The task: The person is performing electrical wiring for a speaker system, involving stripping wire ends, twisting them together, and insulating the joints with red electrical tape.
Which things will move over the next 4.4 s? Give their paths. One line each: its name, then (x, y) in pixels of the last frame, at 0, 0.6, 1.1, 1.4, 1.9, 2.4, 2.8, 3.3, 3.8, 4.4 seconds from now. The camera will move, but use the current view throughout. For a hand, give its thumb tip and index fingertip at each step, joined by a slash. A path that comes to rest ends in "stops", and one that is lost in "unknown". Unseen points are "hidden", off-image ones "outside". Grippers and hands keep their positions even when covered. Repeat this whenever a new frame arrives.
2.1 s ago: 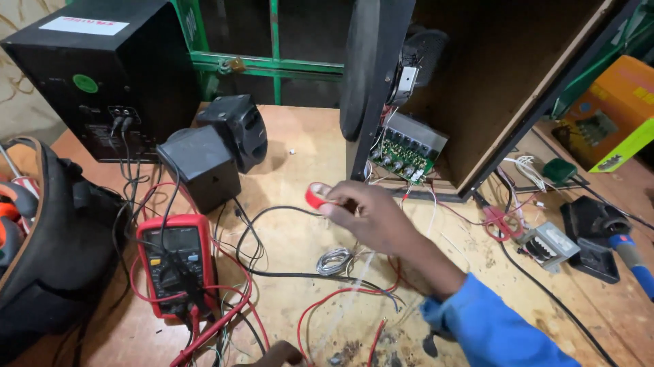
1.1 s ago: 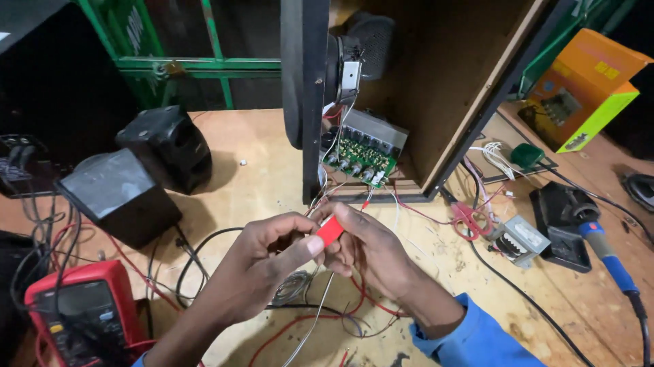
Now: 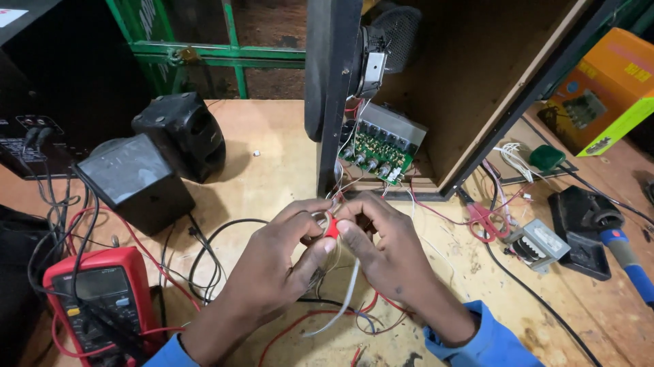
red electrical tape roll: (329, 226) (339, 220) (340, 226) (343, 253) (336, 263) (338, 259) (344, 255) (300, 240) (273, 231) (273, 231)
red-handled scissors: (482, 217) (482, 217) (480, 218) (473, 217) (563, 235) (434, 270) (416, 265) (471, 242) hidden hidden
small piece of red tape: hidden hidden hidden hidden hidden hidden hidden hidden (369, 222) (380, 233)
white cable: (354, 277) (367, 271) (357, 277) stops
left hand: (330, 242)/(322, 246) (334, 225)/(321, 237) (339, 227)/(339, 222) (341, 222)/(357, 223) (337, 233)/(357, 225) (344, 247)/(362, 211) (349, 255)/(371, 220) (288, 238)/(299, 215) (349, 269)/(362, 201) (371, 310)/(374, 208)
right hand: (339, 223)/(337, 228) (356, 209)/(350, 215) (504, 231)/(500, 224) (483, 228)/(496, 210) (568, 238)/(583, 226) (451, 280)/(434, 266) (437, 281)/(423, 262) (475, 252)/(479, 255) (386, 236)/(374, 236) (391, 239)/(389, 249)

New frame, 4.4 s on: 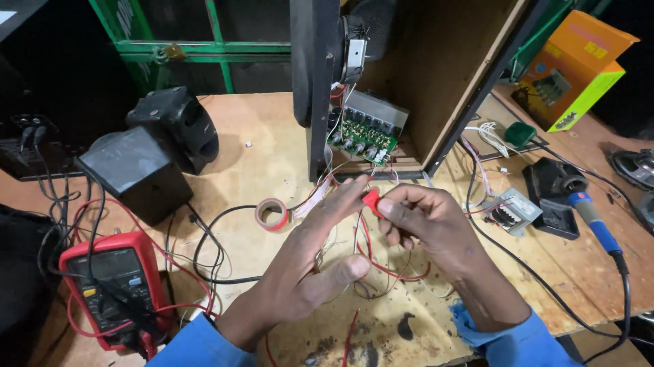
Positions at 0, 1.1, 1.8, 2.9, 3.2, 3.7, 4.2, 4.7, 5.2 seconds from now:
small piece of red tape: (372, 201) (388, 218) (386, 228) (355, 224) (358, 227) (361, 232) (349, 218) (345, 208) (342, 204)
thin spliced wires: hidden (357, 239) (359, 240) (344, 229) (348, 227) (352, 224) (343, 210) stops
white cable: (357, 236) (361, 216) (360, 250) hidden hidden hidden hidden hidden hidden
left hand: (368, 258)/(366, 178) (353, 245)/(361, 270) (357, 205)/(329, 228) (347, 225)/(353, 229) (347, 223)/(356, 229) (354, 220)/(358, 230) (343, 214)/(347, 221) (336, 210)/(345, 221) (334, 208)/(339, 224)
right hand: (382, 208)/(381, 219) (364, 239)/(379, 236) (360, 238)/(380, 234) (353, 213)/(357, 227) (353, 215)/(361, 229) (357, 213)/(363, 233) (355, 207)/(340, 200) (348, 210)/(338, 206) (348, 208)/(346, 212)

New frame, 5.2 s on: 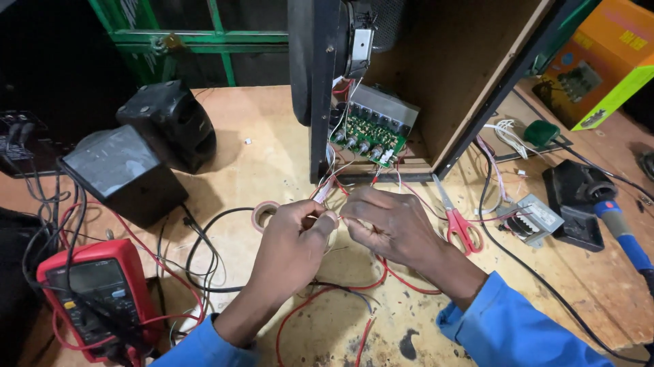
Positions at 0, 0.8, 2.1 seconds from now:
left hand: (330, 217)/(335, 234) (332, 214)/(340, 215) (333, 207)/(333, 195)
right hand: (345, 217)/(344, 221) (348, 212)/(354, 186) (354, 199)/(351, 207)

